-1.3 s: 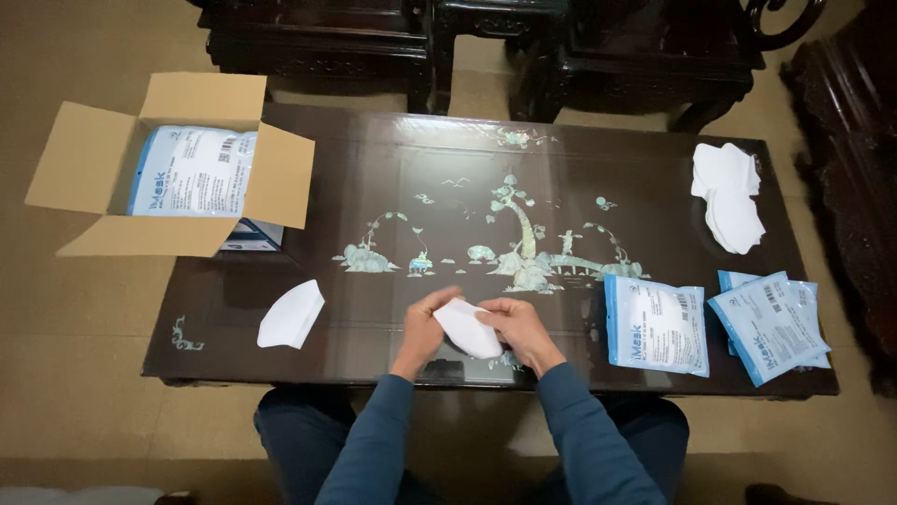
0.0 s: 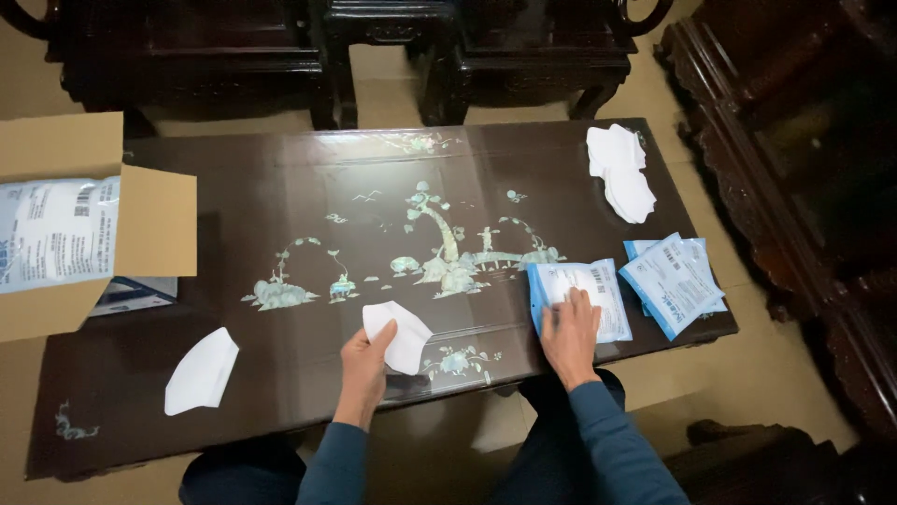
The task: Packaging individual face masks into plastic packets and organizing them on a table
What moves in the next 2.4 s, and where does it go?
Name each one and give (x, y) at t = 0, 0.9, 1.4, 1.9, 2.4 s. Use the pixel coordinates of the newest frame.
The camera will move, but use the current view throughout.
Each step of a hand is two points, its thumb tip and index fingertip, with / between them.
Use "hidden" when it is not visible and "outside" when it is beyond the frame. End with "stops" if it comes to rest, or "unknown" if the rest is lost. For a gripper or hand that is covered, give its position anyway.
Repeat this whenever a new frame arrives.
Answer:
white folded face mask: (399, 335) (442, 349) (423, 335) (427, 324) (428, 321)
blue and white mask packet: (579, 302) (475, 312) (464, 318) (432, 329) (433, 345)
left hand: (398, 325)/(397, 326) (441, 337)/(444, 338) (435, 339)/(442, 345) (434, 332)/(442, 335) (430, 334)/(423, 331)
right hand: (542, 312)/(554, 309) (459, 337)/(466, 334) (444, 351)/(450, 352) (421, 372)/(429, 377) (451, 334)/(452, 323)

